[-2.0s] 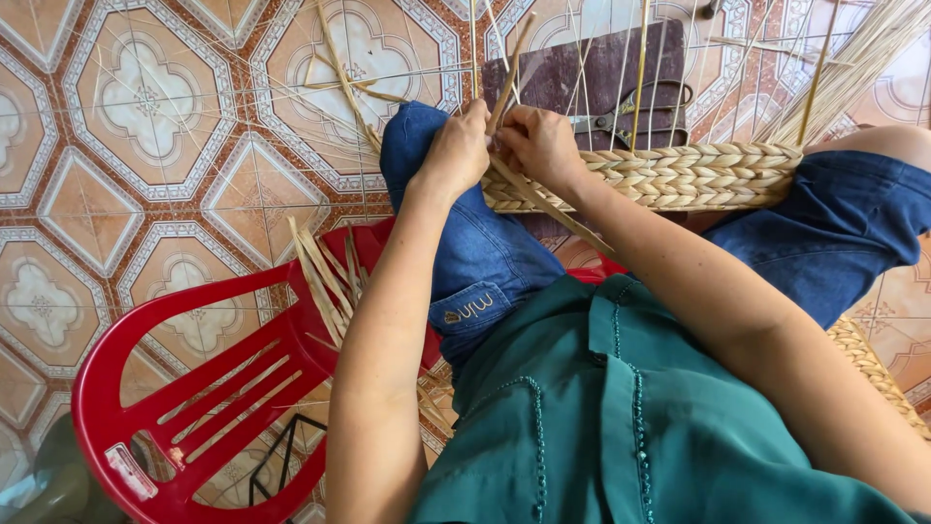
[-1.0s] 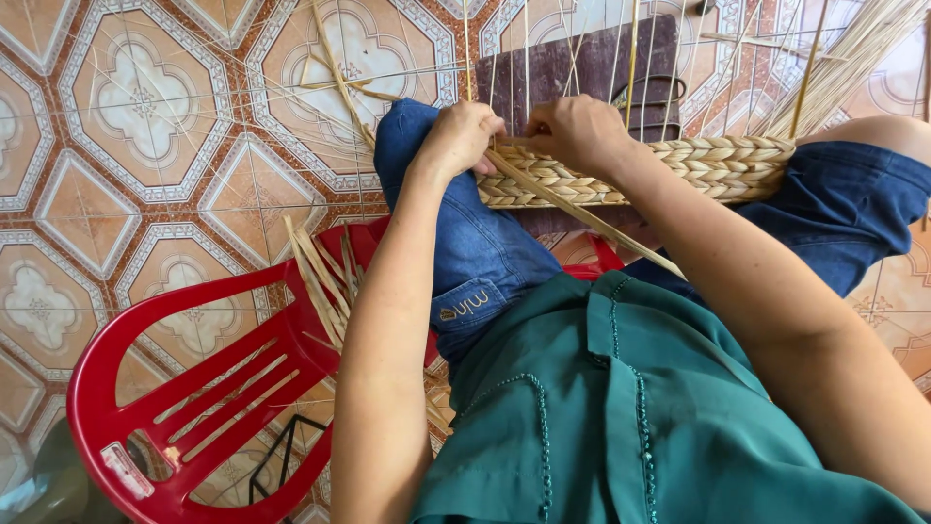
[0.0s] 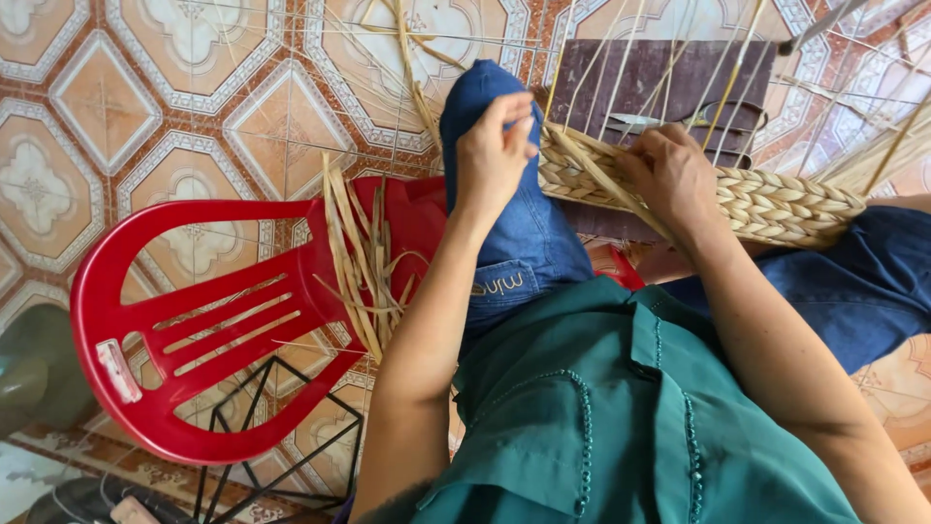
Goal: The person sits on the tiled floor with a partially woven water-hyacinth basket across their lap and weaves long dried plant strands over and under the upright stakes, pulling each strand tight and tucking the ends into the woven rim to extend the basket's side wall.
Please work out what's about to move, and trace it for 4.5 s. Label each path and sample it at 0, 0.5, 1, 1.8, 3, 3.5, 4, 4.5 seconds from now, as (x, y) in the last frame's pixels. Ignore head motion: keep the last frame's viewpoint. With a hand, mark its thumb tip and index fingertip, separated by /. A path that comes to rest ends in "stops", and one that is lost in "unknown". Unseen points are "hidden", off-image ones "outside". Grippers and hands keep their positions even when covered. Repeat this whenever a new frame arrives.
pale dried water-hyacinth strand: (618, 191) (618, 191) (618, 191) (618, 191) (618, 191) (664, 220) (632, 206) hidden
long tan water-hyacinth strand: hidden hidden hidden (340, 249) (604, 206) outside (776, 220) (773, 231)
left hand: (528, 116)/(527, 95) (554, 133)/(542, 93) (492, 149)/(492, 119) (330, 223)/(337, 221) (623, 179)/(618, 158) (564, 100)/(562, 110) (568, 130)/(568, 115) (568, 112)/(571, 105)
right hand: (622, 158)/(635, 153) (625, 148)/(637, 147) (622, 152)/(634, 151) (636, 154)/(649, 153) (777, 112)/(751, 102) (883, 113)/(879, 104) (582, 123)/(590, 115) (582, 126)/(593, 119)

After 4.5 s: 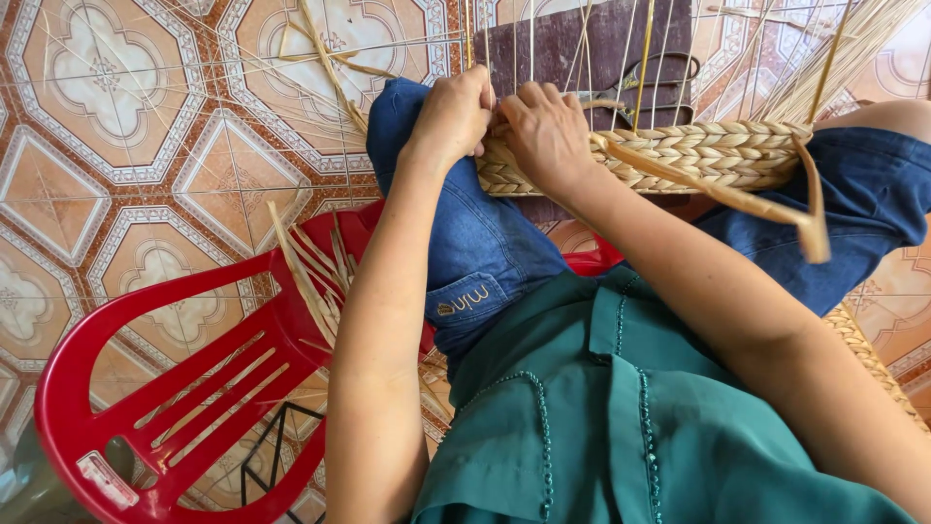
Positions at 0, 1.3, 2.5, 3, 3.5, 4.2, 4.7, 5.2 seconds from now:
pale dried water-hyacinth strand: hidden (519, 65) (676, 137) (689, 143) (714, 141) (662, 181) (687, 189) (706, 179)
long tan water-hyacinth strand: (713, 189) (746, 155) (776, 167) (770, 177) (680, 59) (711, 63) (768, 116) (769, 120)
left hand: (488, 116)/(489, 109) (494, 121)/(493, 117) (504, 98)/(496, 84) (516, 108)/(509, 95) (528, 120)/(515, 117) (523, 122)/(527, 115) (537, 108)/(540, 116) (532, 103)/(521, 87)
right hand: (506, 127)/(515, 117) (558, 82)/(547, 91) (545, 171)/(553, 136) (563, 153)/(546, 135) (566, 105)/(561, 93) (560, 93)/(556, 81) (533, 141)/(553, 125) (568, 146)/(592, 113)

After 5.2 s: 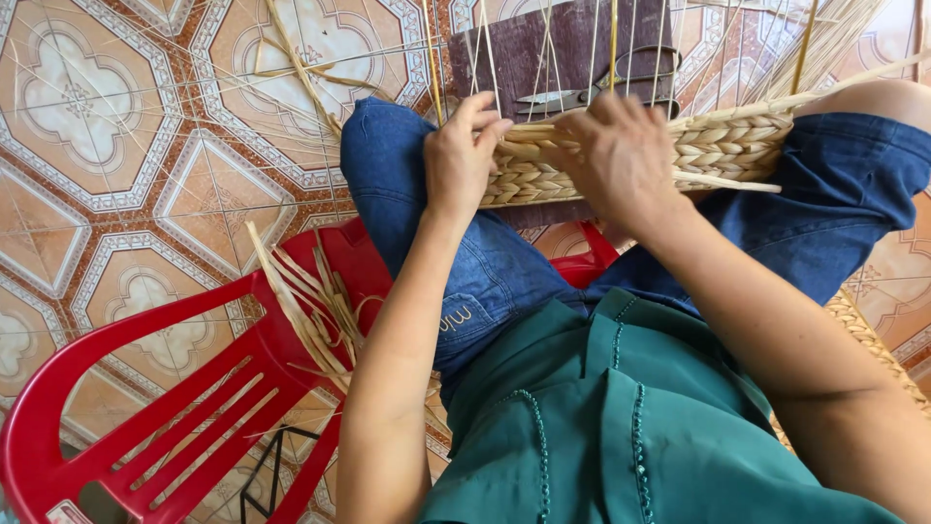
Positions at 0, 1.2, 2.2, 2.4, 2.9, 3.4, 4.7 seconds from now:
partially woven basket with upright stakes: (628, 157) (621, 173) (620, 165) (620, 162) (622, 168) (629, 167) (617, 173)
pale dried water-hyacinth strand: (684, 176) (702, 143) (549, 137) (594, 153) (723, 198) (632, 222) (596, 57)
long tan water-hyacinth strand: (742, 112) (760, 127) (717, 123) (730, 89) (614, 40) (752, 105) (764, 126)
left hand: (504, 111)/(492, 96) (514, 136)/(516, 131) (527, 122)/(525, 114) (542, 130)/(531, 132) (524, 119)/(528, 115) (540, 136)/(546, 125) (549, 128)/(548, 128)
right hand: (543, 152)/(564, 117) (541, 114)/(547, 96) (562, 140)/(573, 128) (556, 95)/(565, 93) (566, 74)/(561, 76) (563, 124)/(575, 100) (575, 109)/(588, 110)

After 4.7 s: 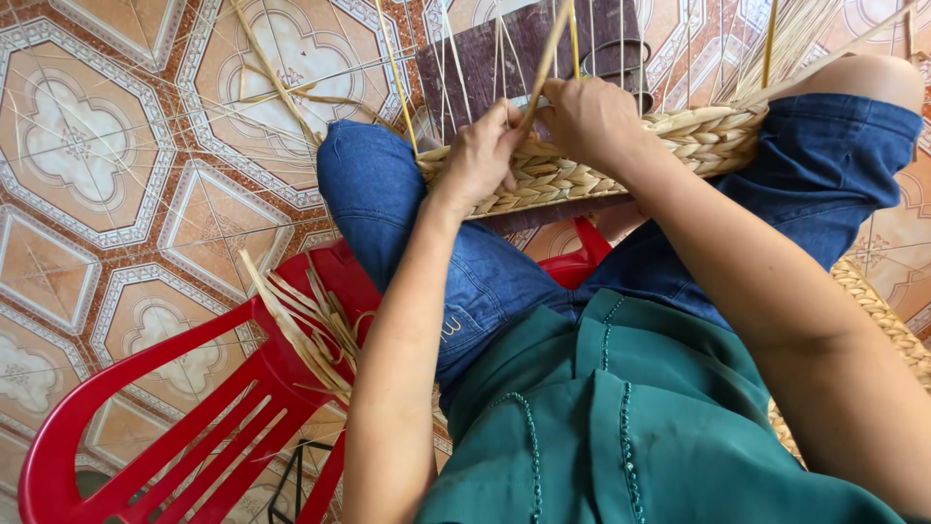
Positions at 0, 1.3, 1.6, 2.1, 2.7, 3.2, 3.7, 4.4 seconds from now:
pale dried water-hyacinth strand: (547, 61) (680, 147) (676, 144) (665, 137) (665, 137) (633, 145) (533, 56) (629, 52)
long tan water-hyacinth strand: (735, 106) (738, 145) (721, 89) (642, 82) (673, 111) (747, 127) (714, 130) (726, 136)
left hand: (520, 130)/(520, 131) (518, 119)/(521, 93) (547, 130)/(539, 133) (524, 123)/(527, 105) (544, 128)/(553, 121) (535, 112)/(525, 101) (553, 126)/(543, 126) (552, 128)/(554, 127)
right hand: (545, 108)/(558, 107) (554, 153)/(565, 141) (562, 99)/(581, 78) (532, 81)/(536, 84) (592, 114)/(604, 96) (598, 144)/(622, 135) (546, 98)/(542, 88) (590, 67)/(585, 48)

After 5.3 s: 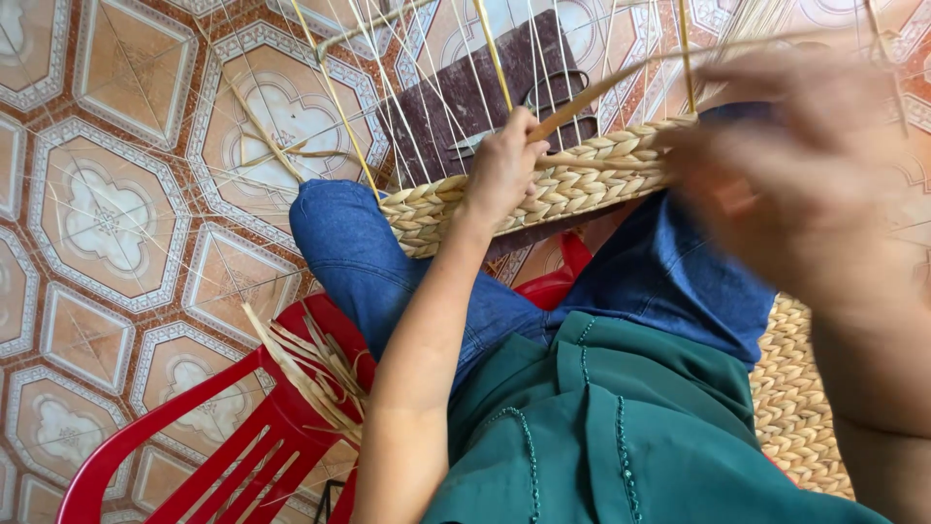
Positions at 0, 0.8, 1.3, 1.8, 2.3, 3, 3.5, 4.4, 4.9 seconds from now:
pale dried water-hyacinth strand: (604, 163) (604, 163) (604, 163) (594, 96) (573, 137) (588, 139) (594, 149) (603, 163) (602, 133)
long tan water-hyacinth strand: (626, 73) (712, 96) (739, 119) (713, 100) (727, 126) (732, 139) (624, 63) (812, 123) (808, 119)
left hand: (542, 140)/(540, 142) (531, 144)/(543, 138) (520, 125)/(526, 125) (543, 148)/(543, 146) (540, 147)/(540, 151) (541, 125)/(534, 109) (560, 129)/(555, 139) (569, 128)/(577, 124) (539, 124)/(536, 108)
right hand: (667, 152)/(676, 131) (589, 110)/(581, 83) (607, 161)/(592, 116) (589, 110)/(564, 96) (566, 135)/(574, 105) (597, 172)/(632, 159) (604, 120)/(581, 114) (613, 135)/(626, 110) (617, 128)/(647, 122)

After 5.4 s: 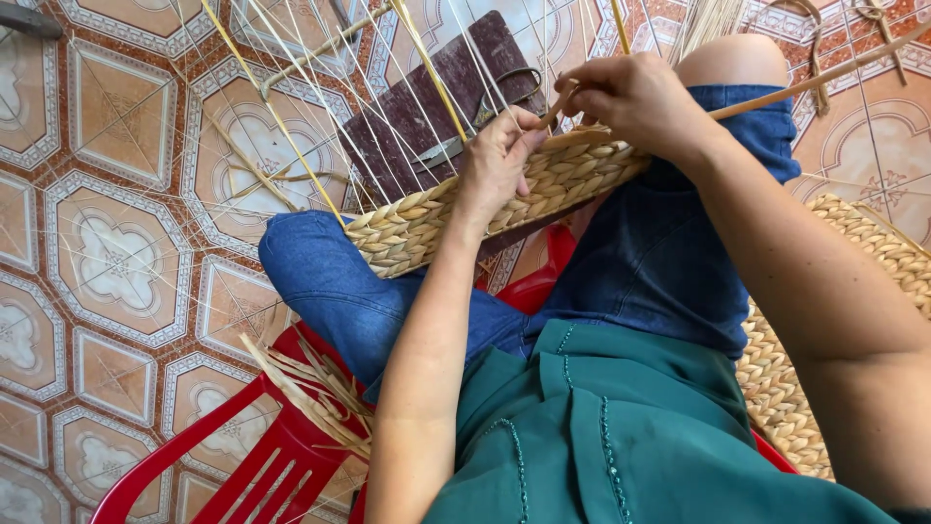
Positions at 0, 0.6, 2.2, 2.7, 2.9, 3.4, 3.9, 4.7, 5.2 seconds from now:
partially woven basket with upright stakes: (516, 189) (514, 197) (518, 170) (520, 177) (521, 180) (524, 188) (532, 177) (496, 219) (498, 211)
pale dried water-hyacinth strand: (557, 106) (572, 127) hidden hidden hidden hidden hidden hidden hidden
long tan water-hyacinth strand: (742, 108) (742, 108) (591, 149) (597, 153) (600, 155) (606, 158) (630, 145) (669, 191) (692, 192)
long golden water-hyacinth strand: hidden hidden hidden (310, 417) (302, 440) (173, 514) outside (653, 160) (810, 77)
left hand: (544, 132)/(544, 131) (548, 127)/(556, 122) (224, 376)/(214, 364) (301, 410)/(297, 416) (277, 418)/(280, 413) (124, 496)/(116, 479) (33, 517)/(24, 495) (519, 236)/(521, 218) (554, 151)/(546, 142)
right hand: (570, 101)/(561, 91) (584, 120)/(596, 105) (626, 105)/(627, 102) unknown

